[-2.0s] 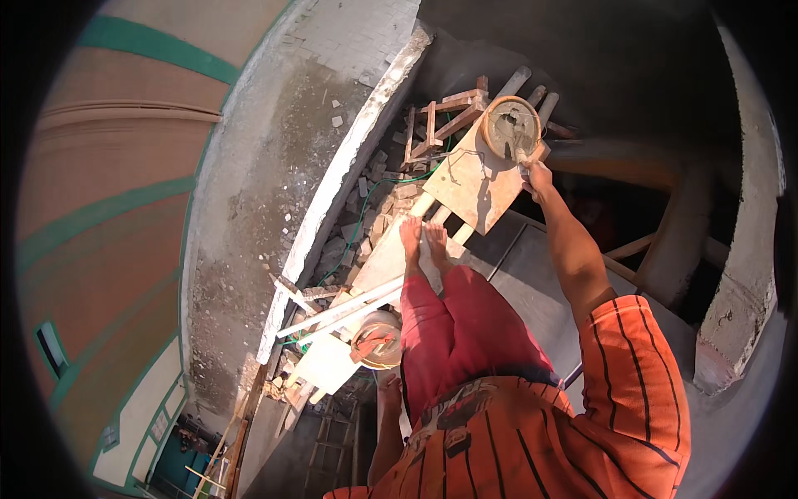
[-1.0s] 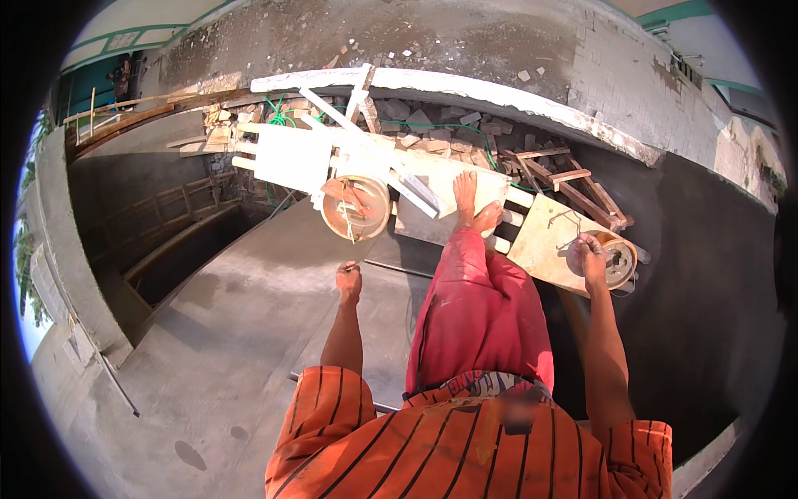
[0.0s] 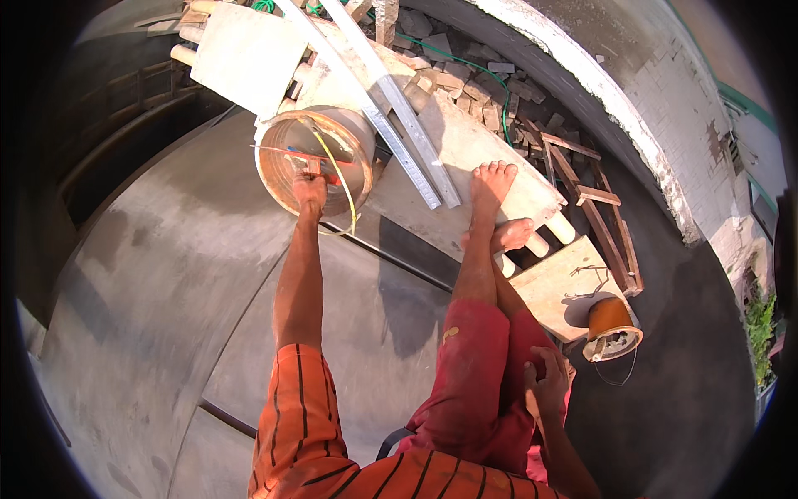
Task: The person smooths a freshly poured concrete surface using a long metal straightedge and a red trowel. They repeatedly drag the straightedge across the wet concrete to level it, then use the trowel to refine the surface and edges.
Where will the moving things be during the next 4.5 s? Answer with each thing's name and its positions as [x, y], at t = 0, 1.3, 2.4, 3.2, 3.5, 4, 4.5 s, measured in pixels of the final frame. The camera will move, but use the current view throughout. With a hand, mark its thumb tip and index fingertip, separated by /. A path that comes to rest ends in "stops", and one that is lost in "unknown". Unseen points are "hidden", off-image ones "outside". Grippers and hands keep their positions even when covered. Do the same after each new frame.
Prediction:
red plastering float trowel: [305, 158] [581, 173] [569, 210] [563, 200] [562, 201] [579, 266] [644, 387]
long metal straightedge: [397, 95] [366, 77] [402, 110] [402, 110] [402, 110] [393, 99] hidden
left hand: [325, 177]/[317, 173] [438, 130]/[411, 122] [412, 170]/[402, 172] [400, 170]/[381, 168] [407, 180]/[377, 180] [408, 133]/[399, 124] [474, 105]/[474, 51]
right hand: [527, 367]/[533, 352] [556, 208]/[568, 192] [549, 239]/[565, 223] [548, 232]/[563, 214] [543, 235]/[560, 218] [552, 291]/[572, 277] [568, 342]/[584, 332]

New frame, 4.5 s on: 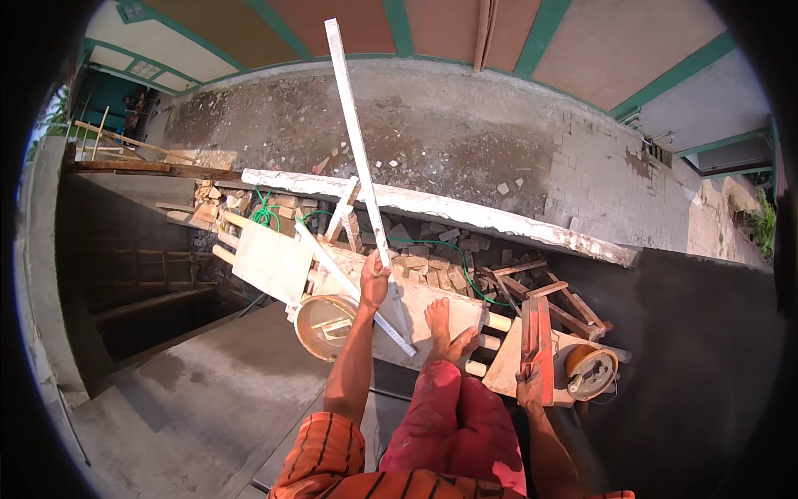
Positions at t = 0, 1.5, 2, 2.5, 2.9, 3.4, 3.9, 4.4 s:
red plastering float trowel: [536, 349] hidden hidden outside outside outside outside outside
long metal straightedge: [363, 168] [668, 341] [693, 453] [694, 433] hidden [686, 497] hidden hidden
left hand: [387, 273]/[382, 251] [744, 239]/[748, 256] [757, 318]/[744, 314] unknown

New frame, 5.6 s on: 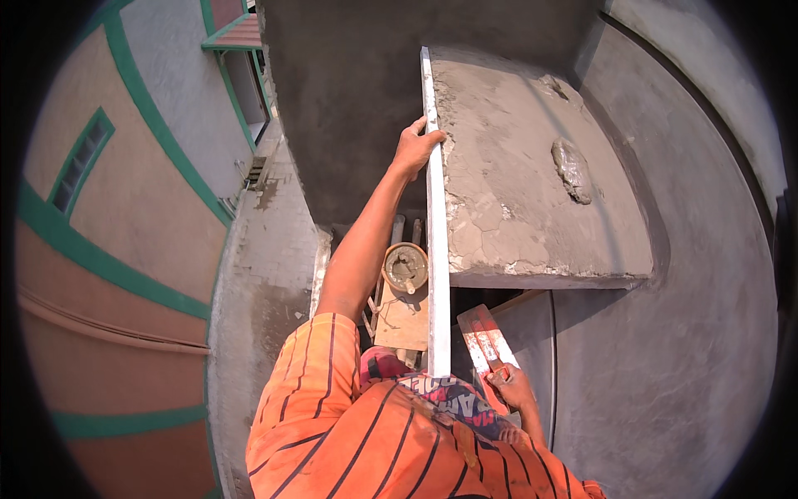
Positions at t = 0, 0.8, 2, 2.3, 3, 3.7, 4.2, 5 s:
red plastering float trowel: [490, 356] [496, 351] [588, 189] [588, 190] [544, 190] [603, 167] [572, 110] [549, 114]
long metal straightedge: [436, 206] [452, 210] [428, 209] [415, 207] [409, 206] [404, 197] [412, 184] [414, 182]
left hand: [443, 135]/[435, 120] [450, 135]/[433, 120] [443, 133]/[431, 121] [437, 134]/[424, 121] [431, 127]/[421, 119] [424, 130]/[417, 124] stops
right hand: [490, 377]/[496, 371] [492, 381]/[501, 375] [614, 208]/[628, 200] [614, 206]/[625, 199] [551, 170]/[568, 186] [619, 149]/[618, 163] [577, 90]/[575, 104] [552, 96]/[553, 103]

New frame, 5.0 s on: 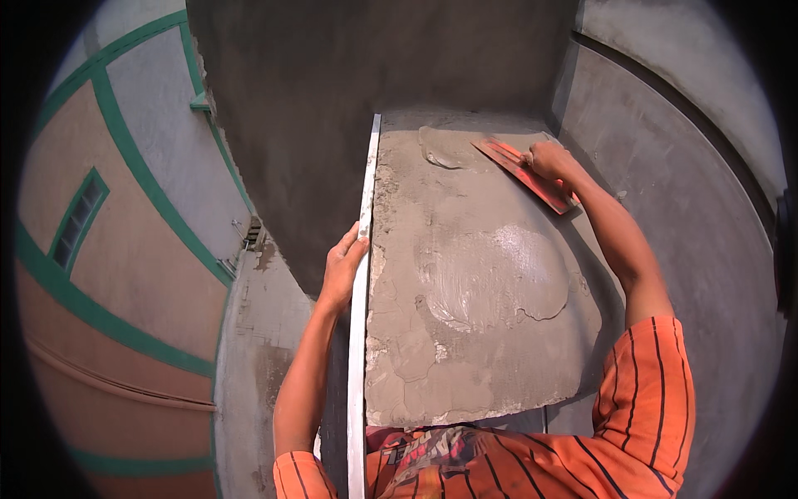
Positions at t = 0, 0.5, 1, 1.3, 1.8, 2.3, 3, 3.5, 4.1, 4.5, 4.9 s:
red plastering float trowel: [526, 175] [570, 159] [447, 162] [485, 157] [476, 157] [494, 156] [430, 174] [552, 162] [453, 229] [451, 268] [559, 264]
long metal straightedge: [360, 293] [367, 283] [368, 293] [367, 294] [366, 293] [365, 297] [371, 292] [373, 291] [373, 298] [369, 304] [359, 311]
right hand: [527, 152]/[530, 159] [565, 136]/[567, 153] [447, 142]/[446, 150] [479, 141]/[490, 139] [467, 142]/[482, 141] [495, 137]/[497, 146] [438, 165]/[445, 155] [546, 142]/[556, 145] [459, 206]/[464, 214] [474, 252]/[472, 239] [575, 242]/[577, 245]

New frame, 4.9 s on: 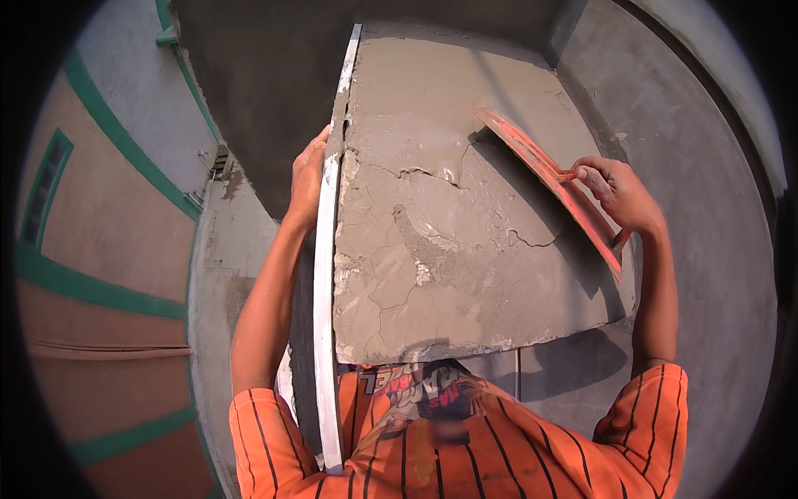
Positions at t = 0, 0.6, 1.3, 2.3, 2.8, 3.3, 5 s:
red plastering float trowel: [552, 190] [461, 224] [490, 202] [427, 256] [497, 119] [546, 115] [376, 180]
long metal straightedge: [325, 231] [333, 241] [334, 240] [336, 242] [339, 237] [352, 254] [338, 254]
left hand: [321, 142]/[334, 127] [324, 137]/[338, 125] [324, 139]/[336, 127] [327, 139]/[341, 130] [324, 145]/[346, 142] [327, 143]/[349, 140] [311, 145]/[333, 138]
right hand: [574, 168]/[573, 173] [489, 227]/[494, 208] [508, 177]/[515, 179] [475, 267]/[472, 235] [507, 106]/[512, 101] [547, 92]/[545, 107] [414, 177]/[410, 150]

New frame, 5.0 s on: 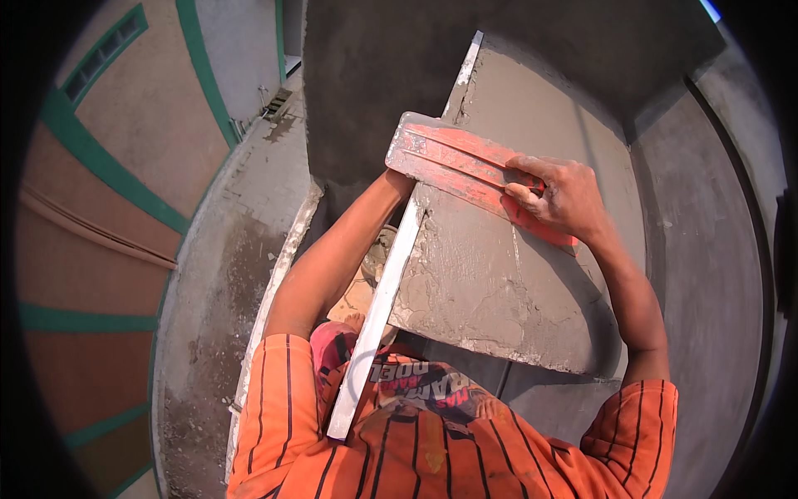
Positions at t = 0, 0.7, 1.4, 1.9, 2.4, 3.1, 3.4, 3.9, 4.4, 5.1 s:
red plastering float trowel: [480, 177] [545, 244] [454, 270] [443, 254] [567, 294] [468, 213] [545, 181] [527, 255] [569, 222] [526, 181]
long metal straightedge: [409, 225] [390, 215] [426, 225] [422, 237] [416, 222] [418, 228] [416, 224] [422, 225] [428, 221] [430, 230]
left hand: [431, 121]/[450, 125] [430, 121]/[438, 122] [443, 124]/[452, 127] [443, 124]/[453, 127] [443, 122]/[450, 125] [438, 129]/[445, 126] [438, 131]/[442, 127] [443, 132]/[448, 129] [449, 128]/[451, 126] [443, 143]/[450, 134]
right hand: [514, 189]/[516, 167] [568, 227]/[562, 234] [527, 267]/[520, 254] [504, 232]/[463, 230] [608, 296]/[590, 273] [512, 245]/[514, 217] [563, 182]/[566, 170] [561, 270]/[563, 250] [591, 241]/[596, 222] [545, 186]/[548, 173]

